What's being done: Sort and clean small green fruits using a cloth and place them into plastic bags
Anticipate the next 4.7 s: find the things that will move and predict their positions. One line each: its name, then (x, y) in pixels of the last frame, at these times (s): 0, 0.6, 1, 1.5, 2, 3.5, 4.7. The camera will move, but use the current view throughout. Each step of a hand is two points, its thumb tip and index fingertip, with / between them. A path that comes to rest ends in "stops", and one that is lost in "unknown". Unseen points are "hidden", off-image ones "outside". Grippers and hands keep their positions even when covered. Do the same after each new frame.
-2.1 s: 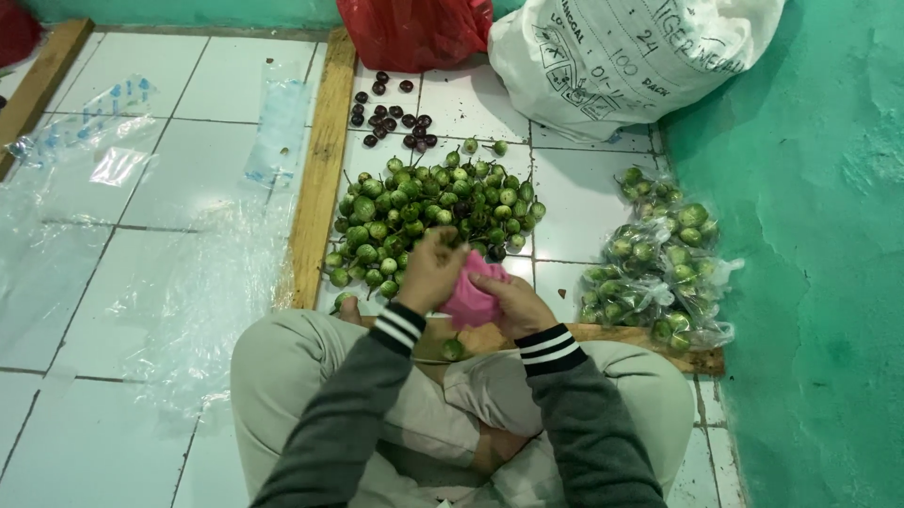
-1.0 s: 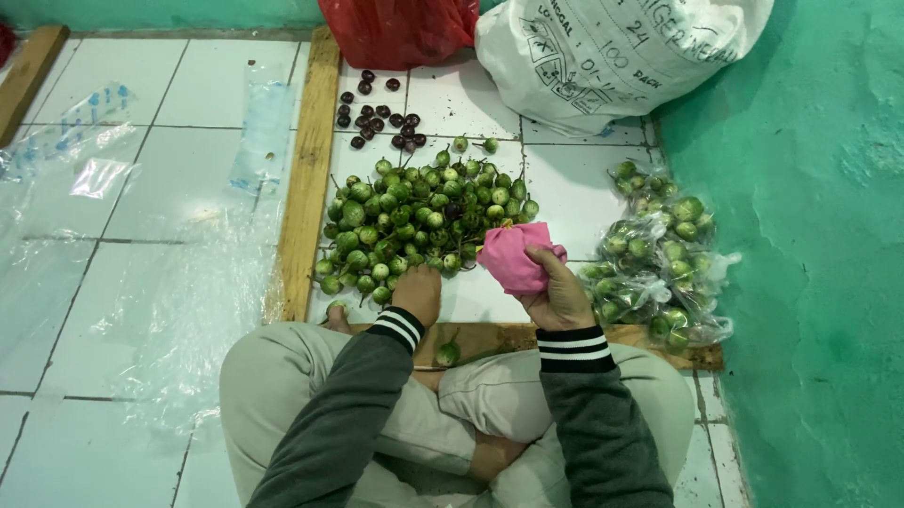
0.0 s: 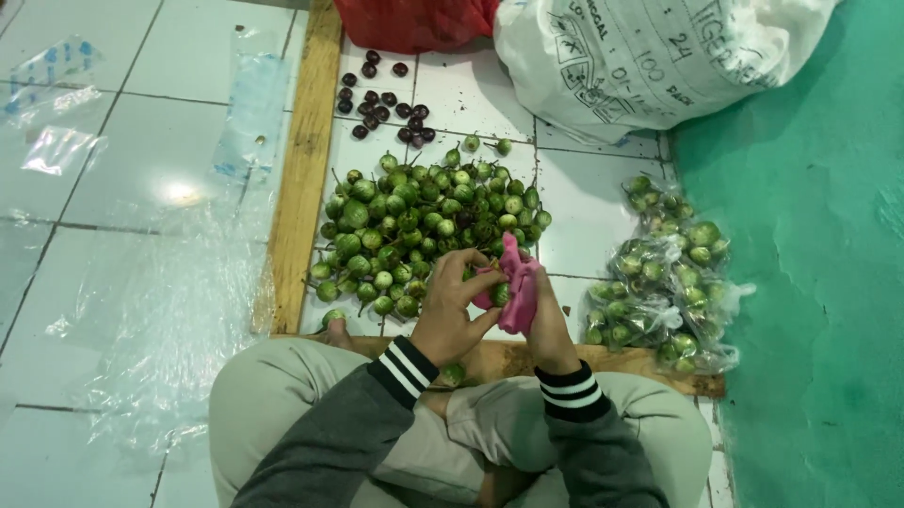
left hand: (499, 308)/(502, 279) (495, 311)/(503, 276) (496, 295)/(488, 268) (493, 296)/(495, 274) (501, 297)/(508, 265) (498, 298)/(494, 269) (454, 322)/(437, 330)
right hand: (536, 263)/(510, 254) (501, 285)/(499, 271) (530, 278)/(500, 266) (499, 287)/(497, 279) (533, 269)/(501, 268) (511, 284)/(502, 277) (511, 282)/(514, 277)

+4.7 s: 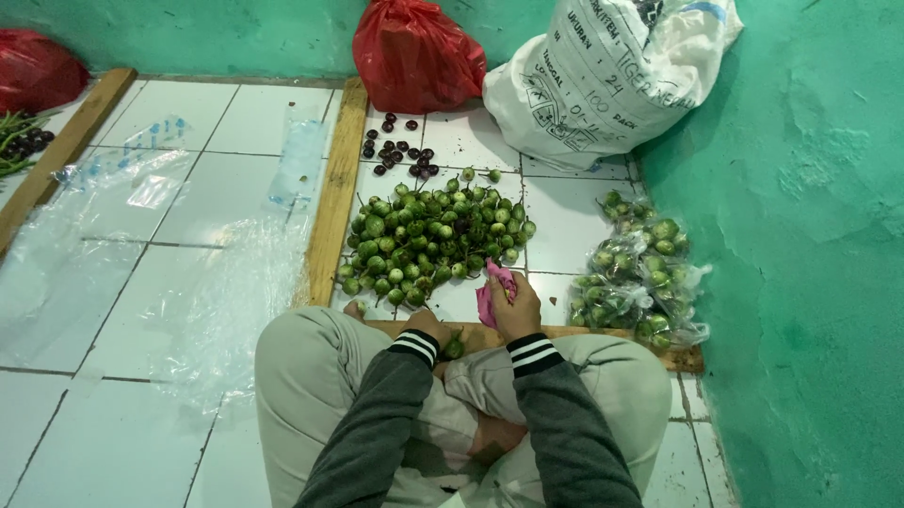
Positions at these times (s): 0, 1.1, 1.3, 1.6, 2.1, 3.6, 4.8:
left hand: (452, 322)/(439, 333) (432, 310)/(416, 319) (430, 286)/(418, 289) (430, 293)/(428, 304) (425, 283)/(425, 296) (473, 278)/(478, 278) (475, 281)/(477, 263)
right hand: (494, 280)/(498, 278) (486, 286)/(491, 282) (480, 289)/(485, 287) (474, 288)/(478, 286) (477, 284)/(480, 283) (479, 272)/(485, 287) (506, 261)/(502, 253)

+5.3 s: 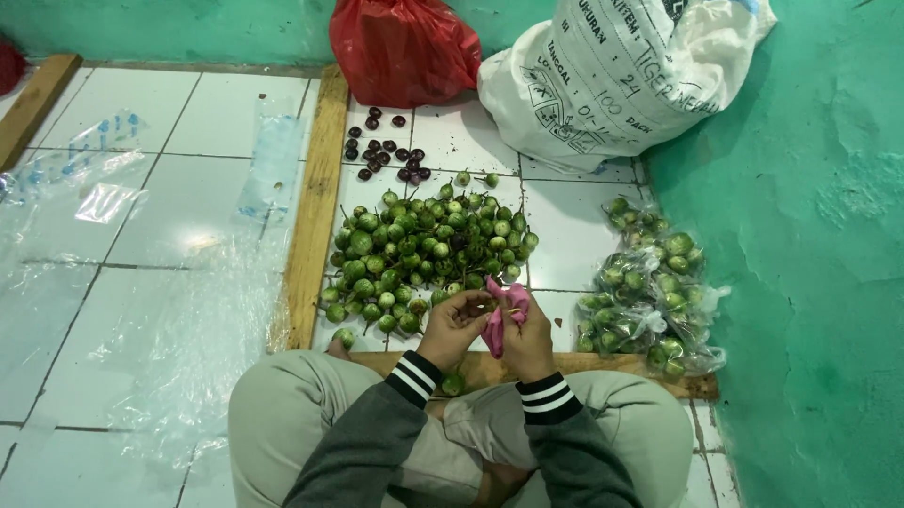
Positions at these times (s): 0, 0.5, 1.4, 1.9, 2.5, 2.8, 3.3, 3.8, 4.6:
pink cloth: (504, 310) (499, 318) (500, 314) (502, 313) (482, 315) (504, 306) (491, 321) stops
left hand: (492, 315)/(491, 294) (488, 313)/(491, 293) (487, 315)/(495, 296) (477, 297)/(481, 291) (477, 296)/(479, 295) (476, 300)/(476, 289) stops
right hand: (505, 298)/(499, 304) (495, 298)/(493, 310) (492, 296)/(489, 296) (508, 291)/(503, 311) (479, 321)/(481, 297) (525, 278)/(506, 305) (490, 295)/(482, 298) (484, 303)/(483, 302) (498, 298)/(490, 296)

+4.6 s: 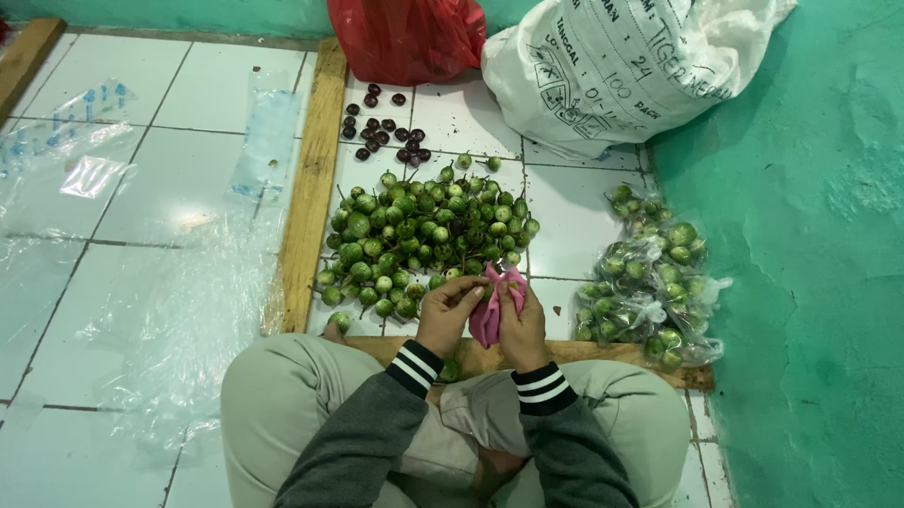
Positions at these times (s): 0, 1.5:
small round green fruit: (484, 289) (466, 304)
left hand: (481, 290)/(487, 280) (476, 294)/(471, 290)

